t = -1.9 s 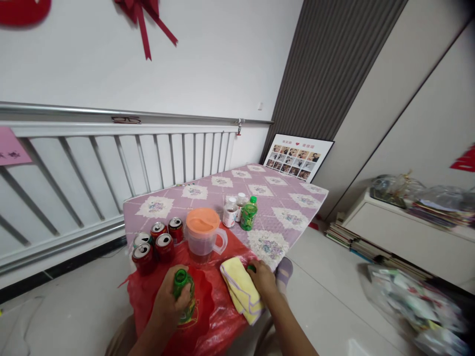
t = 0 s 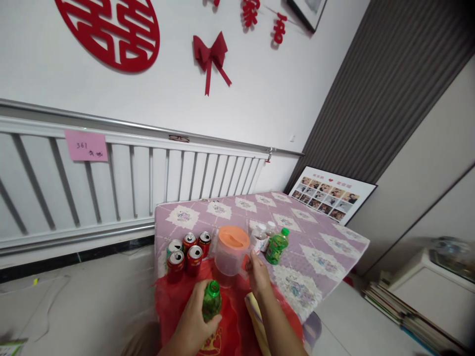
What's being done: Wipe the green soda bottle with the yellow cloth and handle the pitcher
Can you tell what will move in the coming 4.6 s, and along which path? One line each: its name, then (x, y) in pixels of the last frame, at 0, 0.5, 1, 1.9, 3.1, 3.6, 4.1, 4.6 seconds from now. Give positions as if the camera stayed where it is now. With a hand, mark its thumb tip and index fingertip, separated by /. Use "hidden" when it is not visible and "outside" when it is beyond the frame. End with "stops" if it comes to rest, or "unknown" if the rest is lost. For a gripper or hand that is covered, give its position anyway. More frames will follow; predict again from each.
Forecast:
clear pitcher with orange lid: (232, 253) (241, 248) (261, 278) (252, 294) (249, 291) (247, 290) stops
right hand: (254, 284)/(251, 269) (265, 236)/(267, 252) (287, 246)/(299, 268) (264, 263)/(280, 276) (258, 259)/(266, 271) (255, 257)/(265, 269) (253, 258)/(265, 270) (251, 257)/(262, 267)

